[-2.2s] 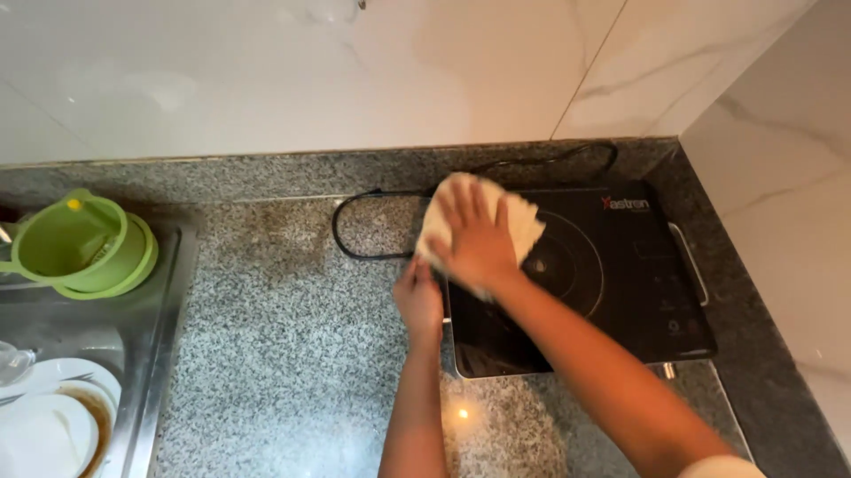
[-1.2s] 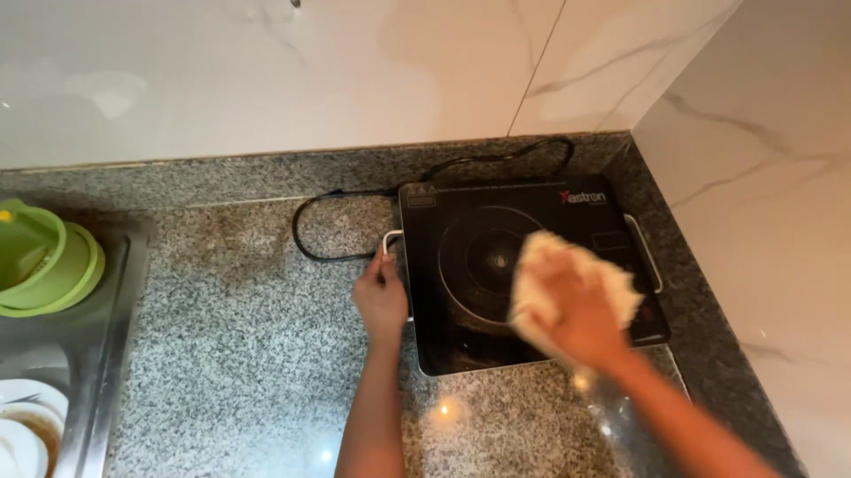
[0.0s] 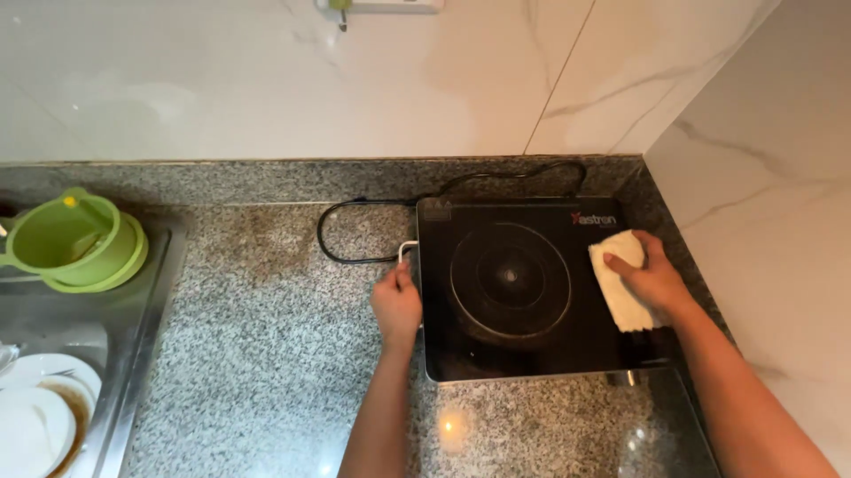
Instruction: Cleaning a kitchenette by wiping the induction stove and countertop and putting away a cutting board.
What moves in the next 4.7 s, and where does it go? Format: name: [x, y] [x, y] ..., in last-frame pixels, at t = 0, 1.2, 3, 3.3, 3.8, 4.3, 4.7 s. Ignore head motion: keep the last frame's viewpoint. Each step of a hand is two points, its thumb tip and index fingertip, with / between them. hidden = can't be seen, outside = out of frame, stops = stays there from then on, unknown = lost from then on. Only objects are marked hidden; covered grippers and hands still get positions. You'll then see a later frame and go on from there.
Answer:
cream cleaning cloth: [628, 280] outside outside outside outside outside [617, 405]
black induction stove: [539, 285] outside outside stops
left hand: [402, 269]/[405, 268] outside outside outside outside outside outside
right hand: [601, 252]/[631, 236] outside/[472, 455] outside outside/[529, 453] outside outside [583, 390]/[617, 360]

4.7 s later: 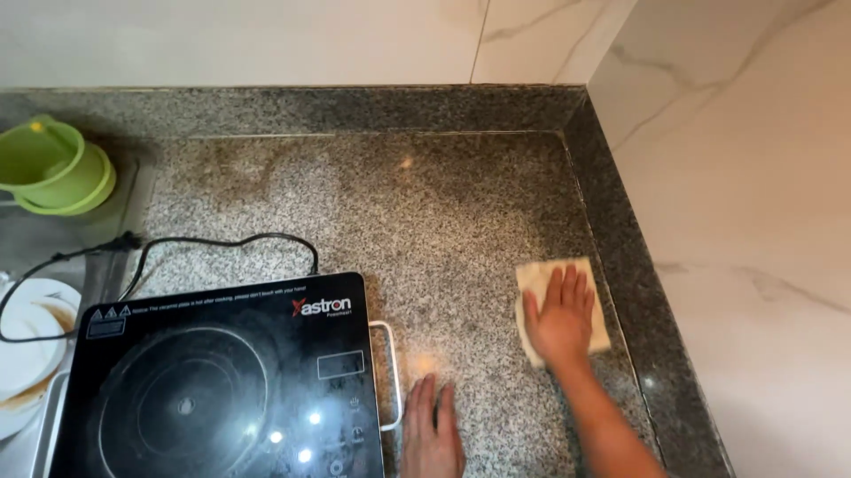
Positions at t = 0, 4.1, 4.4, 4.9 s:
cream cleaning cloth: [561, 311] [217, 252] [274, 181] [507, 172]
right hand: [530, 296]/[562, 272] [215, 277]/[174, 267] [251, 202]/[232, 178] [477, 177]/[473, 151]

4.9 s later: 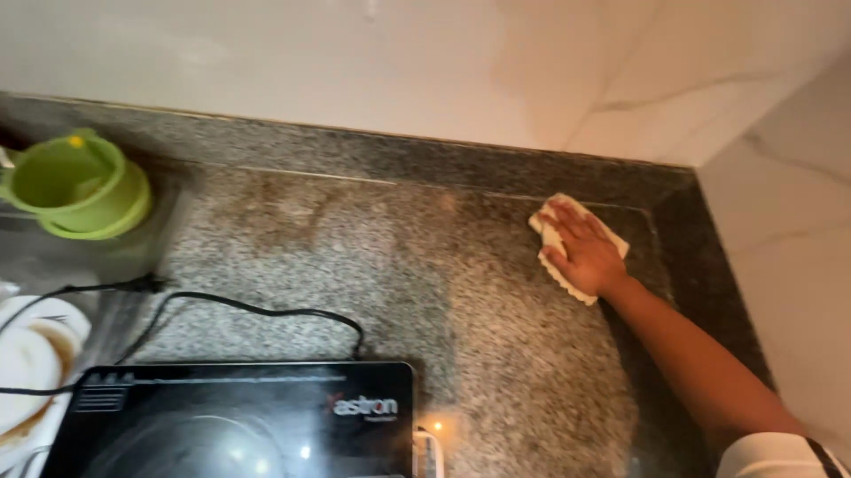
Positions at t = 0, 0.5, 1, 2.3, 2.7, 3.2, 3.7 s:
cream cleaning cloth: [577, 247] [528, 294] outside [594, 287] [556, 263] [562, 437] [573, 477]
right hand: [544, 250]/[542, 218] [503, 281]/[490, 257] outside/[507, 455] [560, 275]/[581, 250] [519, 262]/[537, 227] [519, 439]/[536, 388] [542, 474]/[542, 428]

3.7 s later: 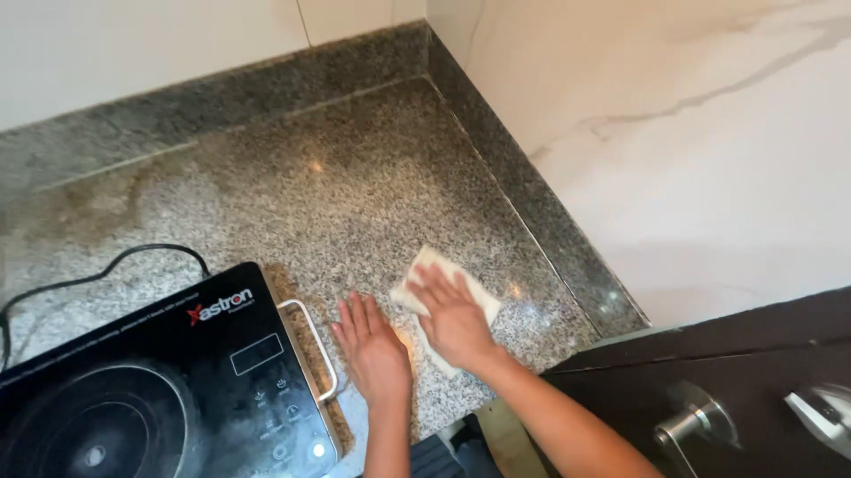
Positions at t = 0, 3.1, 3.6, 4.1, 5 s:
cream cleaning cloth: [445, 305] [284, 57] [196, 96] [437, 54] [559, 205]
right hand: [422, 316]/[410, 283] [287, 89]/[237, 89] [205, 87]/[158, 124] [437, 87]/[409, 82] [540, 231]/[531, 196]

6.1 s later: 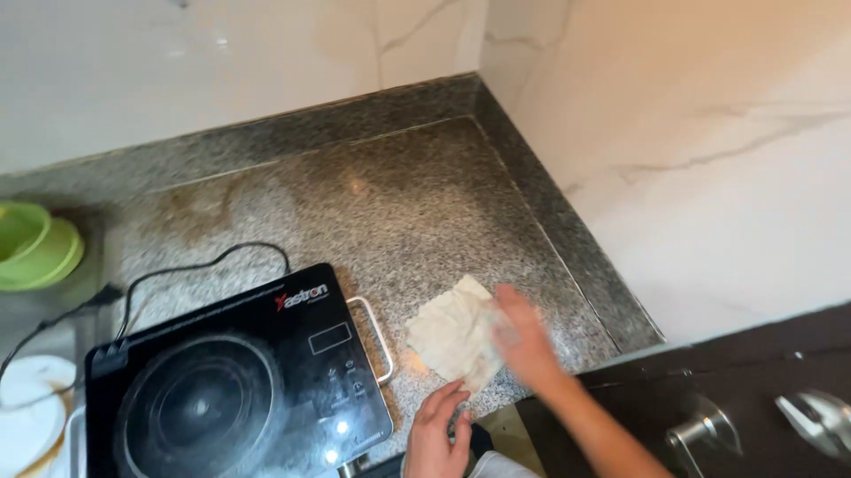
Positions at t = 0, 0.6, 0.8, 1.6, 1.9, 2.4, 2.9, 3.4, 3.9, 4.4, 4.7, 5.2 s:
cream cleaning cloth: [456, 332] [469, 336] [467, 353] [425, 384] [423, 399] [400, 390] [387, 391] [391, 367] [487, 330] [541, 261] [544, 230] [479, 295]
black induction stove: [233, 392] [233, 392] [233, 392] [233, 392] [233, 392] [233, 392] [228, 409] [240, 407] [340, 345] [417, 260] [423, 234] [429, 220]
black power cord: [133, 285] [133, 285] [133, 285] [144, 316] [164, 315] [60, 329] [22, 408] [60, 390] [195, 294] [298, 210] [310, 192] [321, 184]
left hand: [464, 419]/[468, 397] [445, 406]/[436, 376] [364, 431]/[356, 406] [19, 387]/[7, 386] [41, 366]/[37, 370] outside outside outside [205, 417]/[215, 404] [306, 313]/[318, 292] [325, 283]/[331, 269] [327, 265]/[329, 253]
right hand: [496, 333]/[487, 302] [449, 349]/[439, 330] [444, 354]/[446, 342] [410, 361]/[433, 355] [414, 365]/[416, 366] [377, 373]/[386, 373] [371, 373]/[373, 373] [382, 374]/[379, 365] [476, 340]/[473, 333] [534, 265]/[531, 262] [542, 243]/[549, 225] [464, 308]/[451, 273]

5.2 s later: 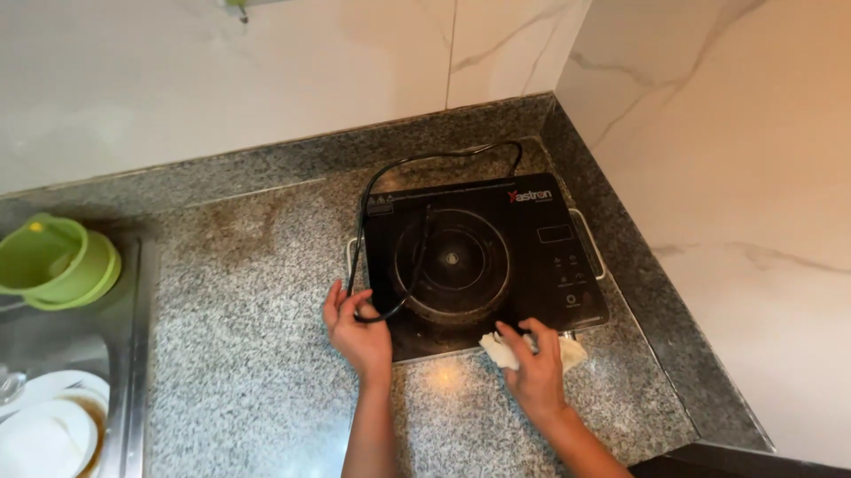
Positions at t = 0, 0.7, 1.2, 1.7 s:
cream cleaning cloth: [531, 351] [540, 311] [539, 307] [444, 385]
black induction stove: [479, 263] [486, 236] [485, 234] [480, 244]
black power cord: [363, 212] [374, 179] stops
left hand: [365, 305]/[368, 293] [401, 265]/[380, 259] [441, 297]/[383, 256] [404, 401]/[375, 360]
right hand: [512, 361]/[500, 324] [517, 326]/[515, 306] [514, 312]/[512, 297] [445, 381]/[447, 363]

